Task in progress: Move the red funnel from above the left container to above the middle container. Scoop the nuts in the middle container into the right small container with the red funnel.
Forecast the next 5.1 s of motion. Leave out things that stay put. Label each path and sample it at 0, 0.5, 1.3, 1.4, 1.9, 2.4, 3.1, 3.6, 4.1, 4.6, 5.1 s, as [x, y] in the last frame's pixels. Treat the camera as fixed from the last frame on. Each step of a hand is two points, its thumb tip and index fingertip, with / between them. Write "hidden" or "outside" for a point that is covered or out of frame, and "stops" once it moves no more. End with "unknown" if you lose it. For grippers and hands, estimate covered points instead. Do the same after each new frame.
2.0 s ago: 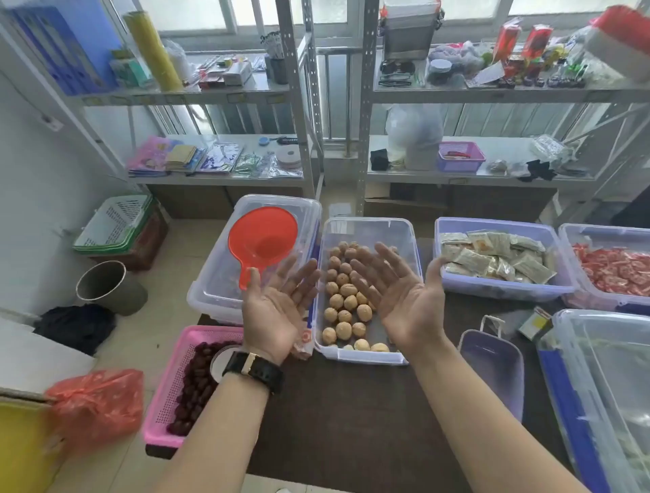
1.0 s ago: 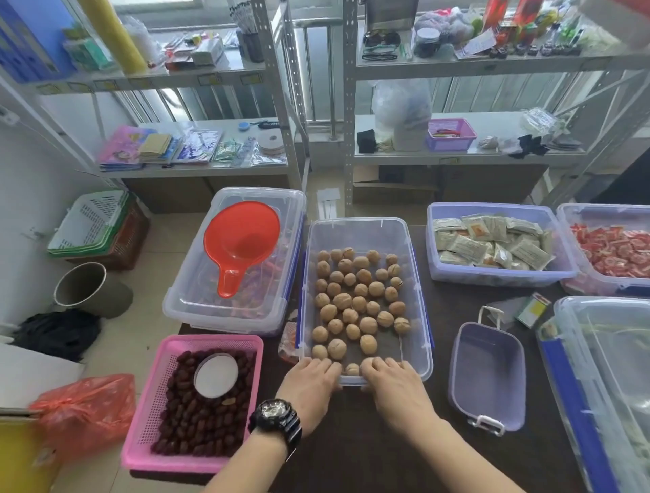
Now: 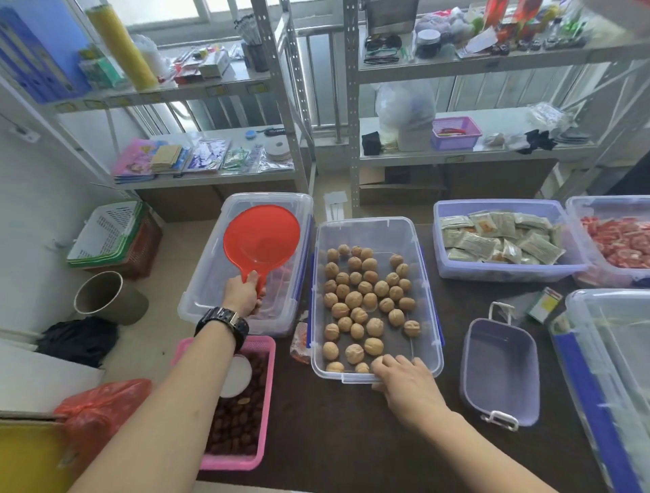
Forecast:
red plastic funnel scoop: [261, 240] [383, 285] [421, 278] [424, 279] [431, 282] [453, 282] [496, 289] [508, 287] [482, 291] [491, 283] [489, 292]
small purple container with white handles: [500, 371] [500, 371] [500, 371] [500, 371] [500, 371] [500, 371] [508, 373] [468, 386] [463, 393] [465, 389] [465, 394]
left hand: [253, 272]/[264, 285] [375, 333]/[384, 326] [365, 349]/[367, 349] [370, 348]/[369, 349] [400, 349]/[379, 347] [447, 386]/[432, 365] [465, 394]/[461, 382] [460, 429]/[448, 427] [438, 424]/[436, 420] [462, 441]/[469, 431] [442, 441]/[472, 418]
right hand: [370, 381]/[370, 374] [360, 320]/[354, 328] [415, 314]/[409, 338] [416, 315]/[410, 340] [422, 317]/[415, 341] [444, 318]/[437, 340] [486, 328]/[474, 348] [496, 326]/[482, 345] [470, 329]/[460, 350] [478, 322]/[467, 340] [481, 335]/[467, 351]

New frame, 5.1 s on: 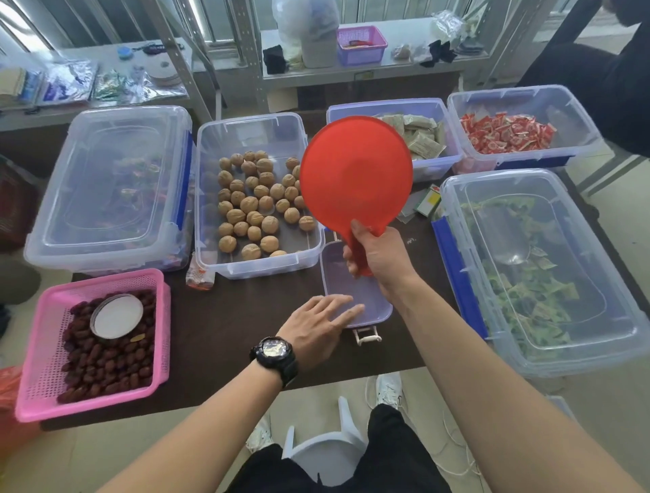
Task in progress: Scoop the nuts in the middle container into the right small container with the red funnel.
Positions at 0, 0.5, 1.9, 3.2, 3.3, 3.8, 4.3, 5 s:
red plastic funnel scoop: [356, 177] [314, 163] [264, 203] [256, 203] [256, 209] [250, 222] [256, 205] [311, 195]
bunch of walnuts: [260, 203] [260, 203] [260, 203] [249, 219] [244, 224] [236, 224] [240, 199] [305, 188]
left hand: [334, 328]/[359, 303] [257, 267]/[250, 252] [265, 268]/[256, 258] [244, 258]/[240, 259] [244, 258]/[239, 259] [245, 256]/[238, 259] [248, 273]/[237, 267] [327, 273]/[320, 292]
right hand: [352, 221]/[343, 239] [317, 206]/[315, 226] [295, 238]/[289, 243] [289, 195]/[289, 202] [292, 201]/[291, 215] [279, 231]/[278, 242] [290, 214]/[285, 221] [346, 206]/[341, 218]

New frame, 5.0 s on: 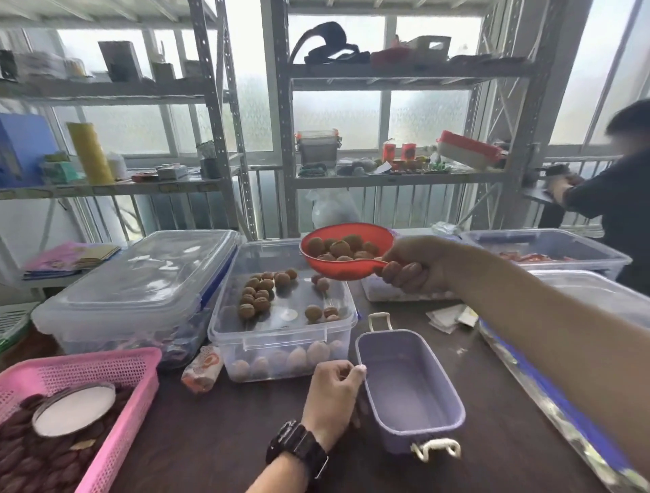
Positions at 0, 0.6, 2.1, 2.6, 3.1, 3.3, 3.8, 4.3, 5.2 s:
red plastic funnel scoop: [347, 251] [436, 318] [380, 250] [278, 257] [257, 267] [261, 285] [270, 302] [302, 270] [433, 286]
bunch of walnuts: [341, 249] [432, 325] [410, 359] stops
left hand: [362, 364]/[354, 393] [376, 336]/[378, 355] [341, 338]/[354, 367] [279, 326]/[303, 360] [281, 325]/[302, 361] [281, 326]/[301, 360] [282, 322]/[302, 360] [280, 324]/[301, 360] [318, 338]/[330, 370]
right hand: [383, 268]/[379, 271] [477, 333]/[476, 346] [423, 261]/[432, 271] [308, 260]/[306, 260] [284, 277]/[283, 274] [297, 282]/[296, 287] [299, 307]/[306, 312] [336, 277]/[338, 283] [477, 304]/[483, 314]

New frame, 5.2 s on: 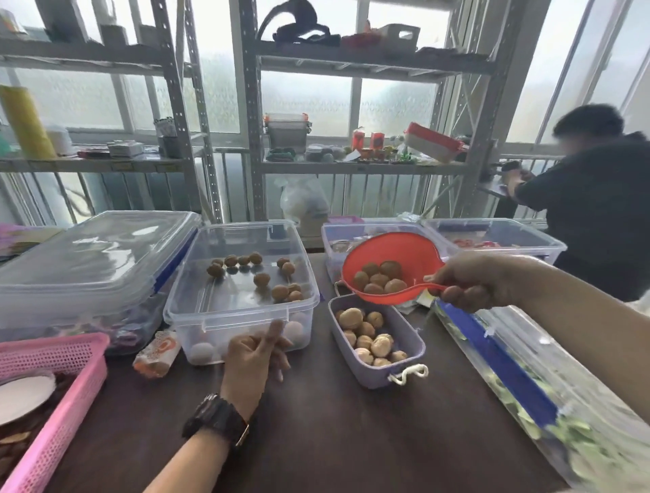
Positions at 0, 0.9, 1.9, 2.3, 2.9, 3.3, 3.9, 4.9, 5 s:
red plastic funnel scoop: [392, 267] [393, 287] [368, 269] [370, 257] [370, 266] [302, 232] [259, 263] [261, 278] [267, 269]
left hand: [279, 319]/[290, 351] [352, 335]/[347, 366] [353, 332]/[349, 363] [352, 333]/[347, 364] [353, 330]/[347, 362] [297, 319]/[310, 351] [268, 305]/[286, 336] [269, 306]/[287, 325] [270, 306]/[287, 325]
right hand: [431, 284]/[436, 293] [435, 299]/[443, 309] [410, 275]/[413, 284] [417, 263]/[420, 276] [419, 266]/[424, 277] [351, 231]/[354, 241] [270, 246]/[272, 250] [291, 278]/[302, 283] [300, 268]/[307, 274]

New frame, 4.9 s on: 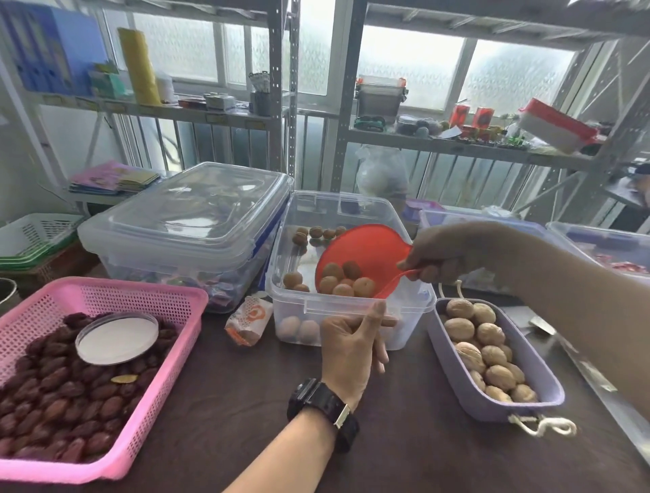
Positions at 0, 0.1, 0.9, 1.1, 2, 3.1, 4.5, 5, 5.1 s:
red plastic funnel scoop: [365, 262] [373, 254] [489, 250] [555, 289] [567, 310] [577, 304] [573, 296] [432, 211] [399, 207]
left hand: [381, 300]/[396, 326] [381, 300]/[396, 326] [426, 340]/[421, 367] [447, 363]/[435, 389] [528, 419]/[497, 329] [518, 407]/[461, 302] [507, 395]/[458, 305] [338, 300]/[362, 341] [324, 295]/[352, 338]
right hand: [398, 269]/[415, 278] [410, 259]/[422, 269] [539, 276]/[546, 294] [607, 316]/[628, 341] [624, 337]/[646, 375] [641, 334]/outside [649, 322]/outside [486, 230]/[491, 254] [448, 224]/[456, 243]

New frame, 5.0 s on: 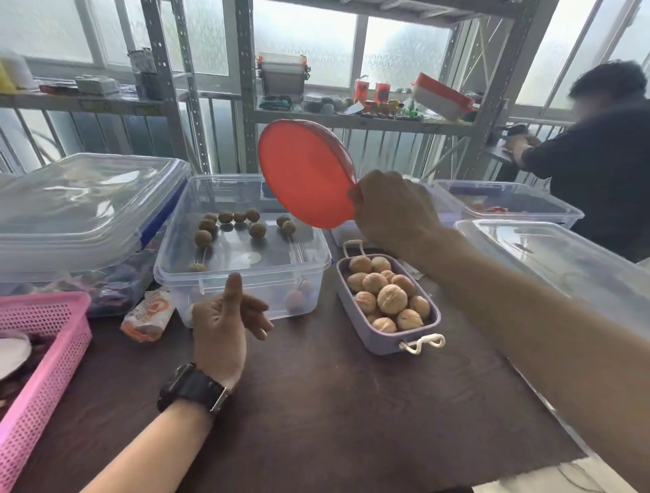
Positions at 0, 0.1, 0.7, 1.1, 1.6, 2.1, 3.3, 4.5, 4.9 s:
red plastic funnel scoop: [308, 174] [278, 174] [235, 200] [229, 187] [216, 207] [230, 234] [371, 195] [432, 224] [429, 224]
left hand: [231, 273]/[265, 309] [216, 272]/[257, 309] [211, 268]/[247, 296] [211, 268]/[245, 299] [213, 270]/[244, 302] [211, 267]/[243, 302] [219, 266]/[255, 300] [364, 265]/[350, 238] [358, 265]/[346, 238]
right hand: [357, 186]/[364, 207] [326, 186]/[335, 201] [262, 198]/[261, 200] [270, 190]/[266, 195] [246, 203]/[248, 209] [259, 215]/[272, 217] [418, 199]/[422, 208] [469, 225]/[472, 238] [471, 222]/[471, 237]

